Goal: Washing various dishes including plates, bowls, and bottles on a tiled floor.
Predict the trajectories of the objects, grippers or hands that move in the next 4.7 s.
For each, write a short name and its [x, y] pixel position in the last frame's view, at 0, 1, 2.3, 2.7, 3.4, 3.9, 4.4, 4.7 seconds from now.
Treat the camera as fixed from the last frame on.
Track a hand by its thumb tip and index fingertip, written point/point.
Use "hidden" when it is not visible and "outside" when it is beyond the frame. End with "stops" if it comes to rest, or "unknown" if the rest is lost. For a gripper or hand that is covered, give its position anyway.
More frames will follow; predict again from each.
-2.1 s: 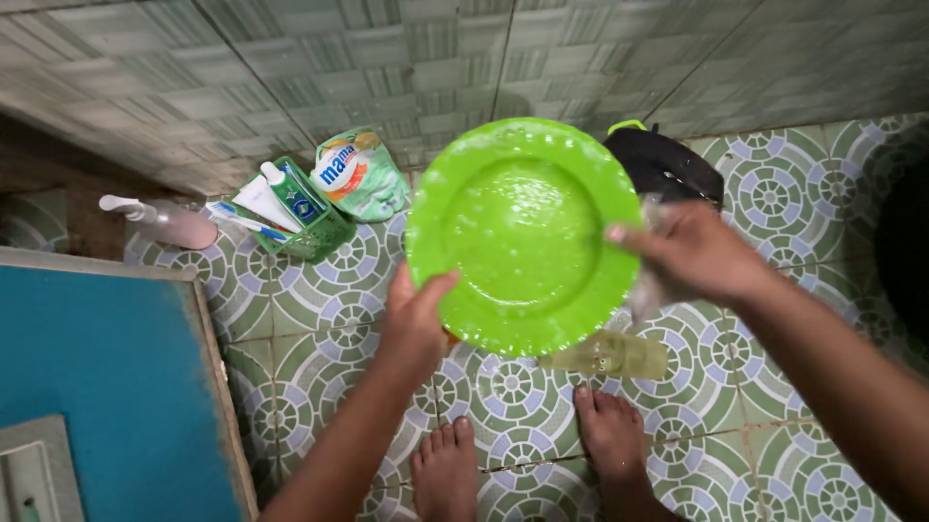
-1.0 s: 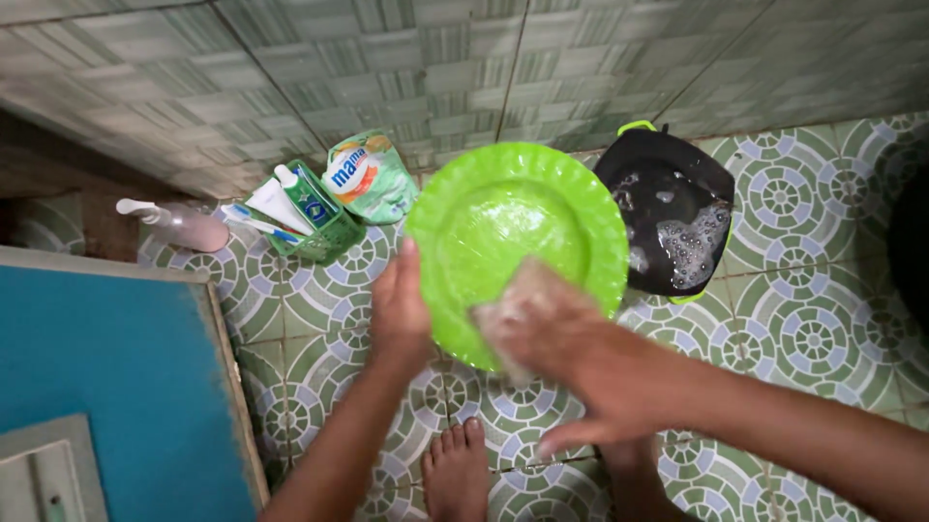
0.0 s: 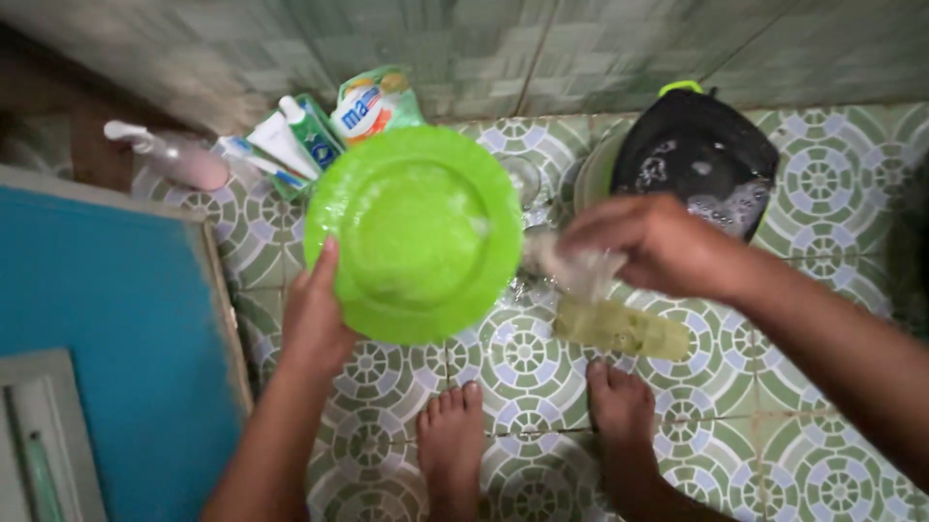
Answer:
green plastic plate: [414, 235] [358, 287] [385, 274] stops
beige scouring pad: [573, 265] [518, 170] [655, 131] [827, 163] [722, 124] [669, 168] [645, 201] [559, 259]
black squarish plate: [695, 168] [695, 168] [695, 168] [737, 170] [763, 137] [658, 177] [608, 201] [619, 177]
left hand: [326, 239]/[359, 236] [326, 322]/[317, 315] [517, 159]/[504, 138] [649, 151]/[629, 132] [646, 113]/[653, 80] [526, 145]/[548, 160] [493, 175]/[517, 197] [475, 167]/[502, 200]
right hand: [581, 263]/[554, 252] [498, 182]/[522, 149] [671, 136]/[655, 126] [864, 163]/[861, 142] [734, 147]/[751, 101] [666, 218]/[669, 144] [648, 257]/[626, 178] [568, 292]/[535, 228]

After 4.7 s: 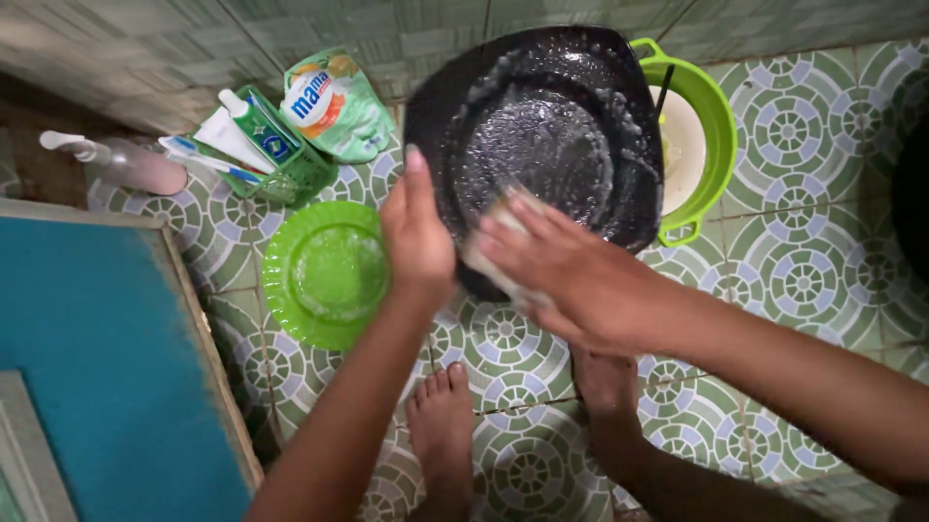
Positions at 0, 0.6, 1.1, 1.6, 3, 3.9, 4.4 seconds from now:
beige scouring pad: [505, 246] [555, 243] [529, 225] [526, 267] [517, 297] [574, 239] [550, 251]
black squarish plate: [534, 160] [532, 187] [559, 208] [539, 177] [550, 173] [512, 190] [498, 161]
left hand: [410, 159]/[446, 190] [409, 176]/[446, 181] [437, 185]/[463, 229] [429, 160]/[460, 181] [437, 161]/[460, 189] [414, 170]/[445, 194] [392, 146]/[413, 184]
right hand: [518, 279]/[476, 217] [567, 300]/[513, 249] [578, 291]/[502, 235] [578, 335]/[507, 284] [575, 374]/[488, 324] [617, 303]/[553, 237] [595, 311]/[533, 251]

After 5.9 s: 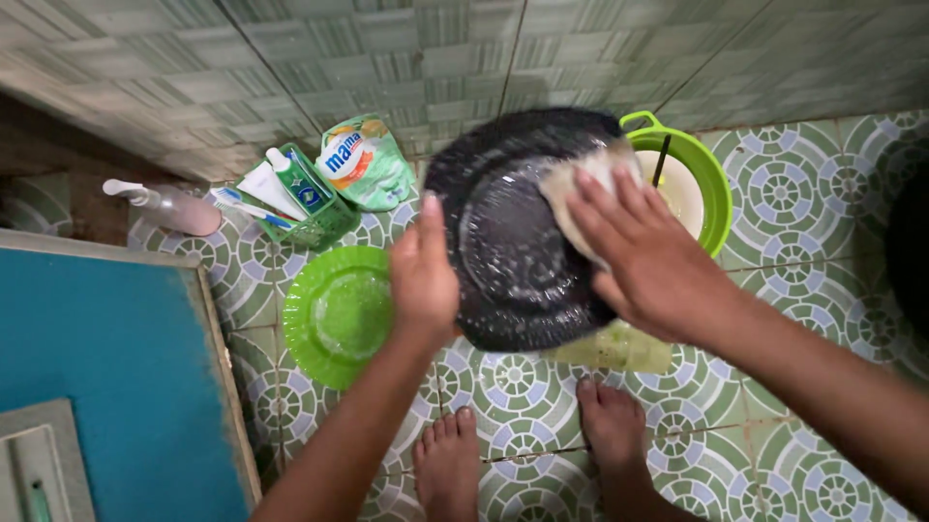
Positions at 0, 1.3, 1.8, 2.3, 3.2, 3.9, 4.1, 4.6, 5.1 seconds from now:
beige scouring pad: [591, 196] [551, 289] [586, 269] [600, 211] [515, 280] [533, 300] [646, 161] [626, 139] [539, 146]
black squarish plate: [533, 229] [533, 219] [522, 217] [519, 210] [556, 218] [533, 226] [548, 202] [534, 217] [514, 232]
left hand: [427, 205]/[449, 245] [414, 221]/[451, 251] [408, 213]/[437, 256] [411, 202]/[441, 248] [443, 185]/[464, 230] [431, 185]/[457, 175] [426, 167]/[451, 169] [460, 179]/[481, 168] [446, 186]/[467, 236]
right hand: [601, 285]/[570, 198] [597, 354]/[551, 274] [610, 345]/[568, 255] [610, 283]/[582, 198] [554, 340]/[511, 268] [551, 333]/[518, 280] [616, 188]/[607, 168] [609, 148]/[605, 115] [535, 176]/[534, 123]

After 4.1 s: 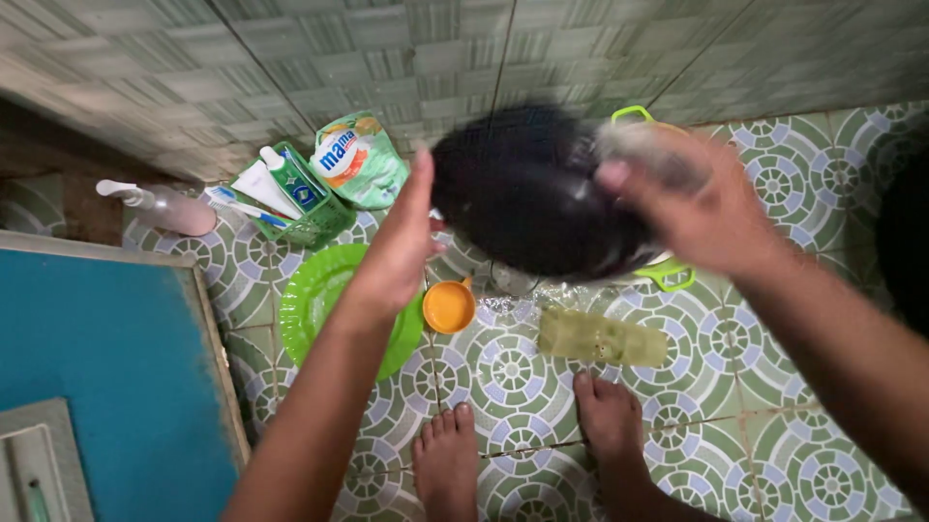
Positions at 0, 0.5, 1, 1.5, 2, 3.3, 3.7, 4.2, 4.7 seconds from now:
beige scouring pad: [639, 152] [619, 132] [532, 140] [493, 178] [532, 153] [532, 147] [502, 147] [531, 247] [506, 143]
black squarish plate: [543, 196] [529, 211] [509, 226] [524, 204] [519, 228] [519, 237] [517, 241] [506, 179] [514, 239]
left hand: [421, 163]/[446, 166] [454, 174]/[476, 163] [441, 180]/[462, 232] [420, 174]/[458, 223] [440, 179]/[457, 232] [477, 186]/[515, 200] [447, 184]/[499, 209] [395, 173]/[429, 168] [420, 189]/[450, 201]
right hand: [609, 180]/[600, 161] [602, 141]/[598, 108] [529, 170]/[527, 117] [484, 257]/[460, 202] [547, 173]/[524, 126] [542, 188]/[525, 129] [523, 197]/[496, 141] [535, 304]/[508, 278] [518, 190]/[498, 146]

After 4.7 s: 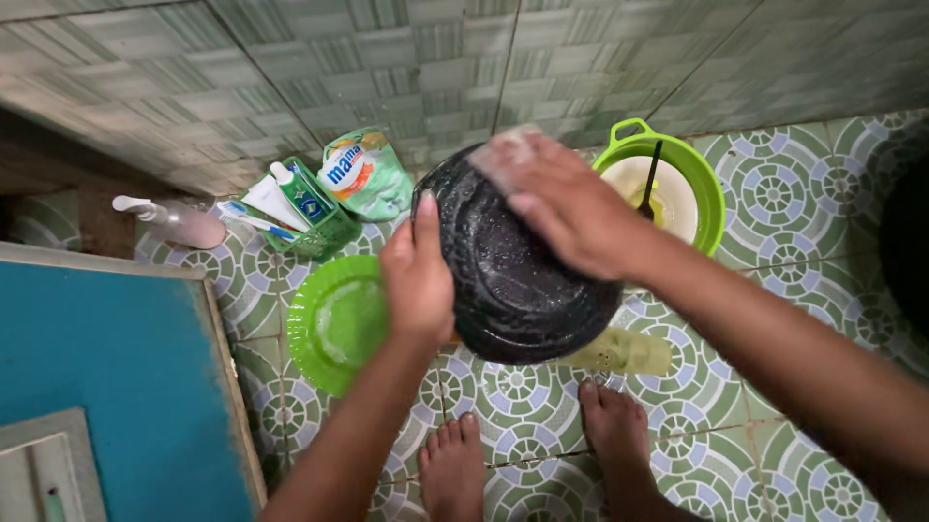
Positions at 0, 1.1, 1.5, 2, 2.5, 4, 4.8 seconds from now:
beige scouring pad: [508, 160] [538, 229] [484, 251] [511, 238] [522, 265] [506, 234] [536, 270]
black squarish plate: [517, 252] [506, 233] [505, 230] [510, 244] [500, 241] [535, 258] [479, 183]
left hand: [423, 205]/[453, 216] [404, 198]/[443, 197] [396, 207]/[432, 209] [412, 206]/[451, 212] [402, 211]/[445, 214] [452, 227]/[484, 244] [356, 215]/[418, 176]
right hand: [520, 206]/[500, 163] [536, 311]/[516, 247] [483, 363]/[457, 273] [504, 355]/[485, 254] [521, 367]/[499, 275] [498, 334]/[491, 232] [516, 369]/[520, 268]

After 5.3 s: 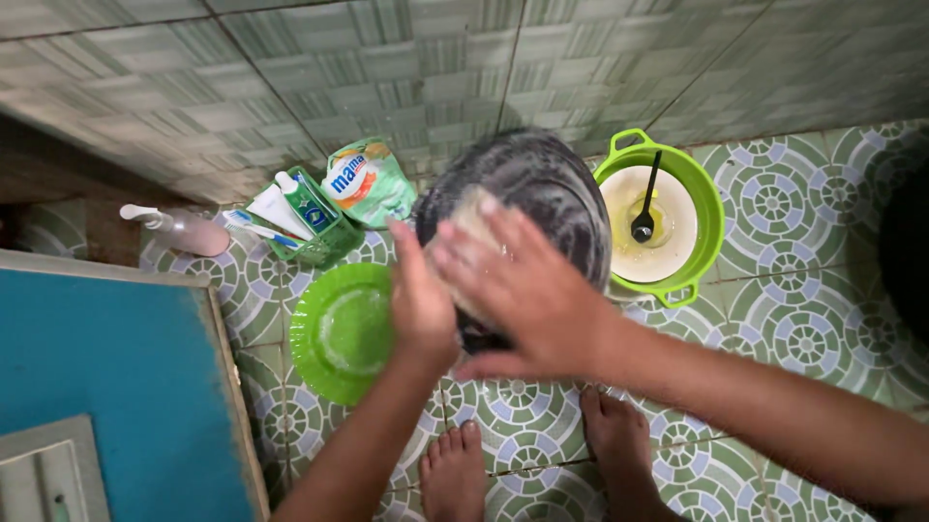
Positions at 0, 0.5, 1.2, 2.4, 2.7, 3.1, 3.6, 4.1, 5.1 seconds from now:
beige scouring pad: [472, 246] [520, 231] hidden [505, 243] [560, 281] [493, 322] [481, 245] [565, 285] [482, 323]
black squarish plate: [512, 239] [508, 274] [539, 218] [540, 264] [495, 273] [511, 260] [558, 300] [493, 262] [496, 272]
left hand: [389, 231]/[441, 227] [440, 238]/[467, 268] [552, 320]/[542, 322] [447, 266]/[474, 280] [401, 275]/[432, 287] [409, 267]/[445, 286] [450, 280]/[478, 281] [419, 264]/[439, 283] [403, 263]/[438, 278]
right hand: [460, 377]/[441, 251] [496, 347]/[503, 220] [648, 151]/[567, 164] [489, 314]/[478, 249] [540, 372]/[524, 288] [503, 436]/[467, 325] [475, 373]/[447, 252] [561, 395]/[543, 273] [507, 441]/[459, 334]

